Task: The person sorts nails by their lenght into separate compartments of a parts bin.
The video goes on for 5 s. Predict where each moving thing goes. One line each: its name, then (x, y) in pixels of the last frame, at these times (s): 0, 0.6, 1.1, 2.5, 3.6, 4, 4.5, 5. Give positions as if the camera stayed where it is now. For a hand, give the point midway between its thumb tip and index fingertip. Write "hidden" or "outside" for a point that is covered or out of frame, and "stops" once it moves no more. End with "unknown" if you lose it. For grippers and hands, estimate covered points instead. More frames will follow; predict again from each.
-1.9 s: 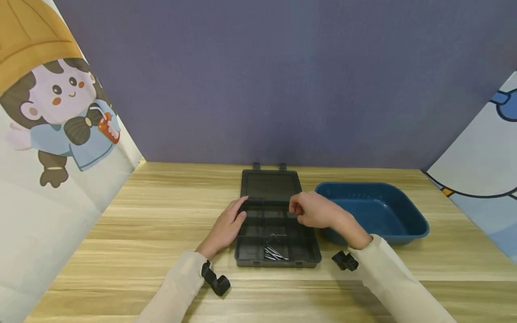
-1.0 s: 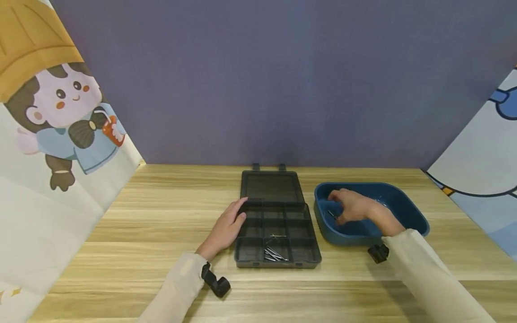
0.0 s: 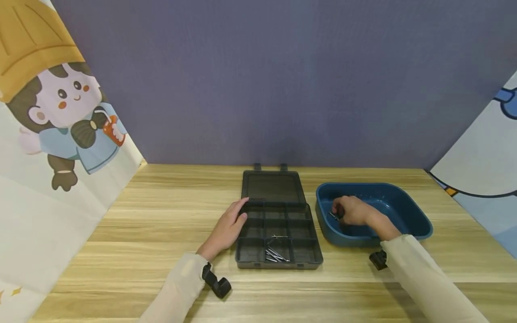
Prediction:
short silver nail: hidden (333, 215) (335, 211) (292, 216) (270, 229) stops
right hand: (342, 221) (342, 219) (339, 212) (295, 217) (278, 225) (300, 216) (325, 210) (330, 216)

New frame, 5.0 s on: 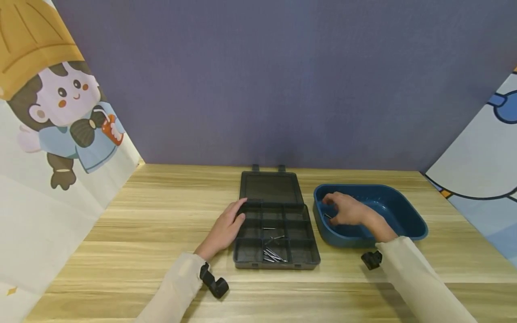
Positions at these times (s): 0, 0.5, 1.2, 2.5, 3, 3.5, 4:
short silver nail: (328, 216) (329, 219) (330, 220) (333, 209) (328, 207) (306, 211) (287, 217)
right hand: (327, 216) (330, 223) (332, 221) (338, 213) (333, 210) (312, 213) (293, 218)

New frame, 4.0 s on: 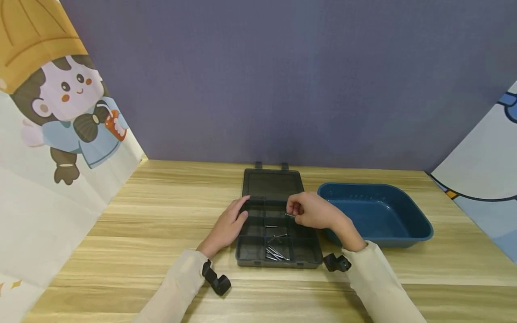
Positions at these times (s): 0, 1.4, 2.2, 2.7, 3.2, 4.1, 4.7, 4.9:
short silver nail: (290, 215) (276, 238) stops
right hand: (296, 217) (286, 218) (323, 209) (334, 217) (330, 223) (338, 225) (341, 225) (341, 222)

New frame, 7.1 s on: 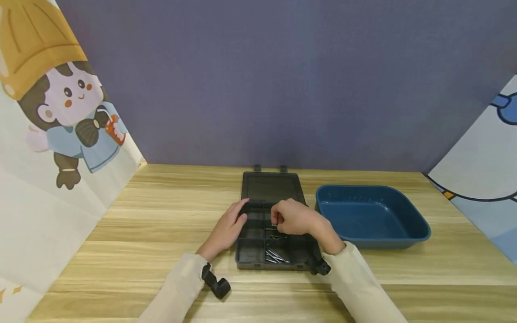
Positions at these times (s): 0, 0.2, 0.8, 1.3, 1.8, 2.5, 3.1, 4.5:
dark gray parts bin with hinged lid: (275, 225) (275, 225) (275, 225) (275, 225) (275, 225) (275, 225) (275, 225) (276, 212)
blue plastic tub: (372, 215) (372, 215) (372, 215) (372, 215) (389, 214) stops
right hand: (280, 229) (279, 229) (286, 225) (303, 222) (319, 220) (309, 197) (306, 185) (305, 162)

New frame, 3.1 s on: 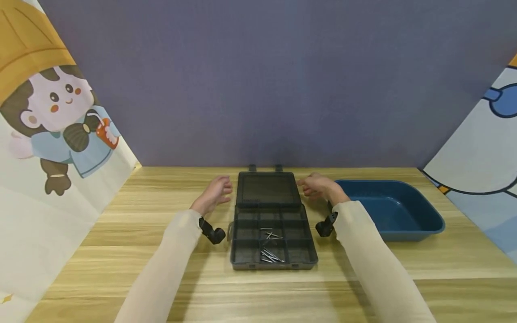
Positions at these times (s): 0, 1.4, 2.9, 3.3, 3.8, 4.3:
dark gray parts bin with hinged lid: (271, 225) (271, 212) stops
left hand: (229, 178) (233, 156) (224, 189) (227, 201) (236, 212) (244, 219)
right hand: (301, 185) (299, 161) (316, 189) (310, 201) (304, 209) (298, 219)

